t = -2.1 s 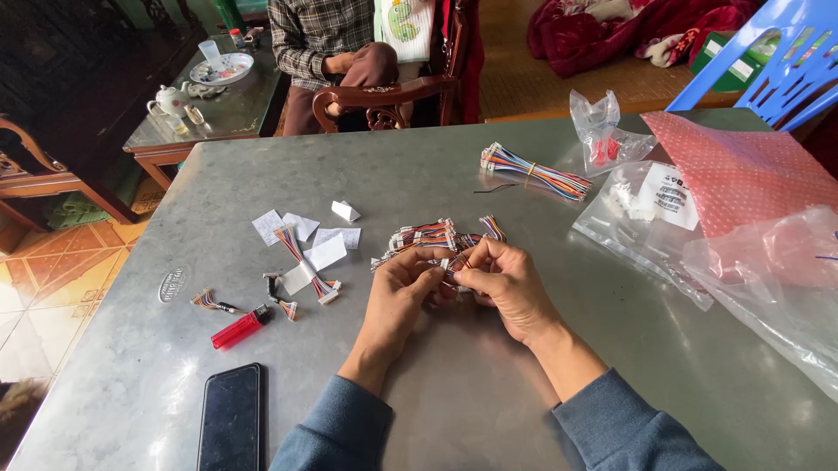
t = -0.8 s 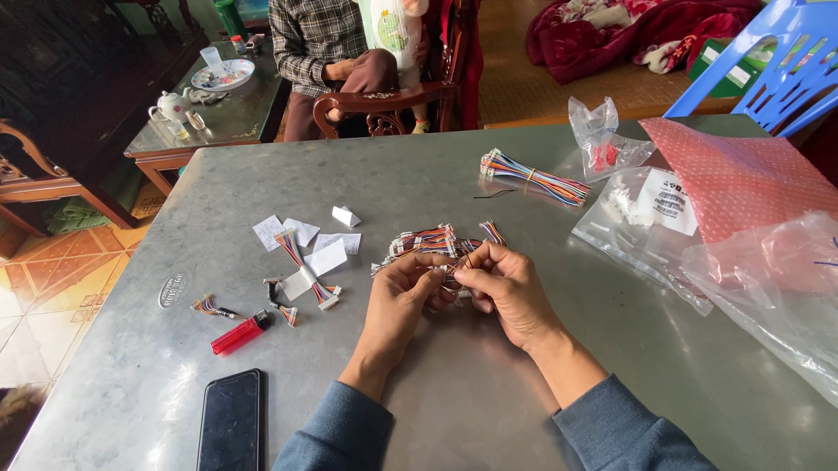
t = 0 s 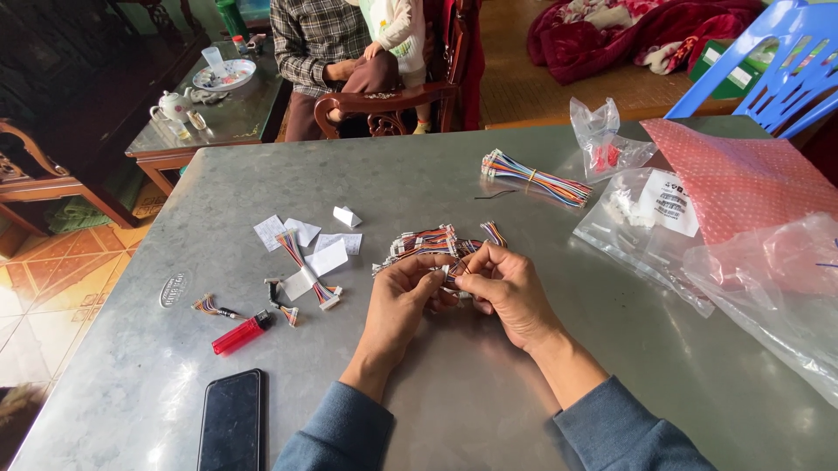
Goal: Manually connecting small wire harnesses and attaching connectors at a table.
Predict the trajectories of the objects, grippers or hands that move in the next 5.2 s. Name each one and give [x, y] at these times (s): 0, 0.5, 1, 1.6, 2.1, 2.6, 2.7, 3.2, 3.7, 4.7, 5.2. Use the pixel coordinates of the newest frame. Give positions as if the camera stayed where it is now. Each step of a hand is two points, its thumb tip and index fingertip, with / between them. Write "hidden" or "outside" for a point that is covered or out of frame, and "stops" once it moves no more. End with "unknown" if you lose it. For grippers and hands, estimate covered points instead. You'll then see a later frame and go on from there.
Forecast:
short multicolored wire harness: [457, 271] [457, 272] [458, 270] [456, 271] [459, 271] [457, 273] [457, 273] [460, 273] [460, 274] [498, 237] [510, 215]
left hand: [442, 275]/[451, 260] [440, 274]/[451, 261] [443, 266]/[449, 265] [443, 268]/[453, 261] [442, 266]/[453, 260] [442, 270]/[452, 260] [444, 269]/[454, 260] [446, 271]/[456, 261] [447, 271]/[458, 260] [421, 262]/[421, 271] [440, 286]/[442, 277]
right hand: [457, 281]/[468, 279] [455, 280]/[463, 277] [456, 278]/[463, 276] [460, 279]/[469, 277] [458, 280]/[468, 279] [456, 279]/[465, 277] [454, 278]/[463, 273] [460, 279]/[468, 281] [459, 282]/[467, 283] [498, 253]/[512, 242] [523, 237]/[519, 233]

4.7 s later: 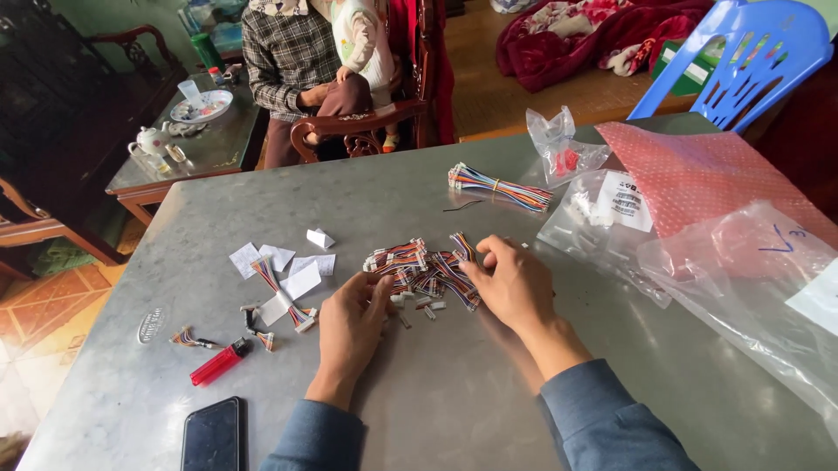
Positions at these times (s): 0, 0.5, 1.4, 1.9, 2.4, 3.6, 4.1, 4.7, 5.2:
short multicolored wire harness: [465, 251] [473, 230] [532, 277] stops
short multicolored wire harness: hidden hidden [425, 275] [420, 279] [452, 272] [445, 279] [436, 283] stops
left hand: [391, 280]/[393, 288] [411, 301]/[412, 293] [419, 304]/[423, 302] [402, 293]/[408, 295] [422, 318]/[397, 325] [412, 291]/[415, 280] [406, 286]/[413, 273] [408, 289]/[416, 278] [413, 288]/[419, 283]
right hand: [467, 266]/[480, 255] [488, 250]/[484, 246] [422, 292]/[429, 296] [429, 284]/[433, 288] [445, 272]/[448, 271] [423, 289]/[430, 287] [417, 296]/[423, 294] stops

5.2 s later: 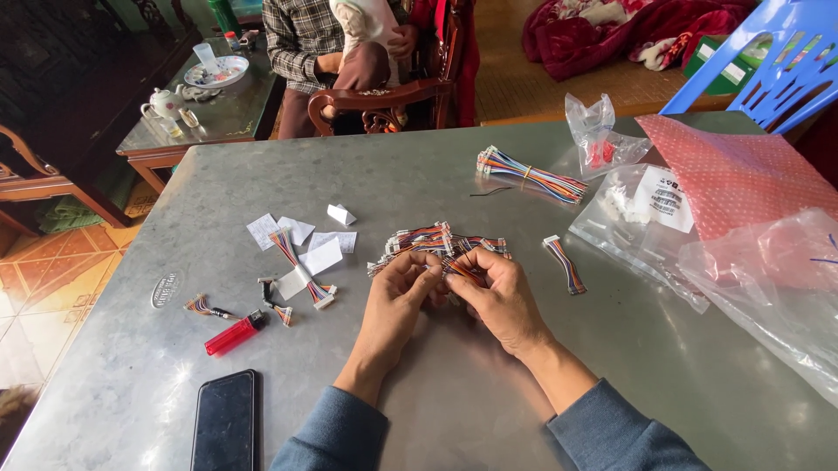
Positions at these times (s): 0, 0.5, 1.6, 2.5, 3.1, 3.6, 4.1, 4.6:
left hand: [437, 268]/[443, 263] [439, 280]/[448, 260] [439, 280]/[447, 255] [447, 277]/[451, 263] [445, 281]/[450, 255] [444, 283]/[448, 259] [446, 271]/[452, 265] [446, 282]/[451, 256]

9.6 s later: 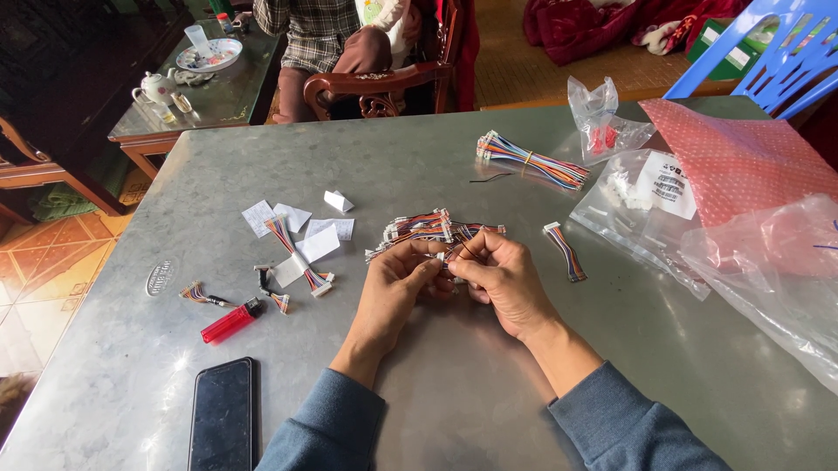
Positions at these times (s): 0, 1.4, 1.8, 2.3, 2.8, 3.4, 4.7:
short multicolored wire harness: [457, 255] [455, 257] [456, 260] [455, 260] [453, 261] [452, 261] [488, 232]
left hand: [439, 261]/[446, 249] [439, 260]/[448, 248] [442, 263]/[449, 250] [443, 264]/[450, 251] [441, 263]/[450, 250] [440, 261]/[450, 248] [420, 273]/[415, 253]
right hand: [451, 267]/[461, 265] [453, 267]/[461, 265] [456, 256]/[464, 259] [459, 251]/[465, 257] [456, 266]/[463, 268] [454, 265]/[462, 265] [495, 240]/[491, 222]

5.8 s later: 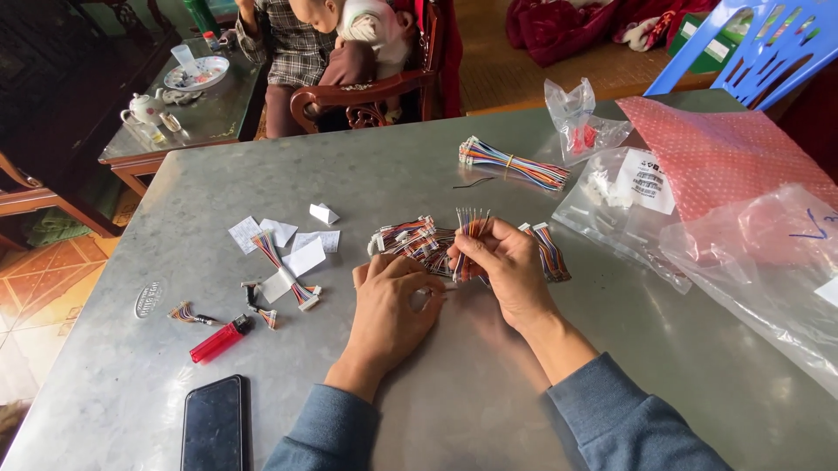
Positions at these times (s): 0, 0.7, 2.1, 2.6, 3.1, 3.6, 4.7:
short multicolored wire harness: [467, 241] [453, 246] [439, 252] [442, 260] stops
left hand: [440, 302]/[439, 295] [436, 286]/[435, 281] [417, 260]/[421, 248] [423, 265]/[428, 255] [416, 262]/[426, 254] [426, 267]/[430, 252] [428, 264]/[433, 252]
right hand: [454, 237]/[456, 236] [445, 258]/[446, 256] [428, 271]/[440, 270] [417, 278]/[424, 274] [430, 266]/[433, 269] [438, 266]/[444, 263] [435, 273]/[435, 269]

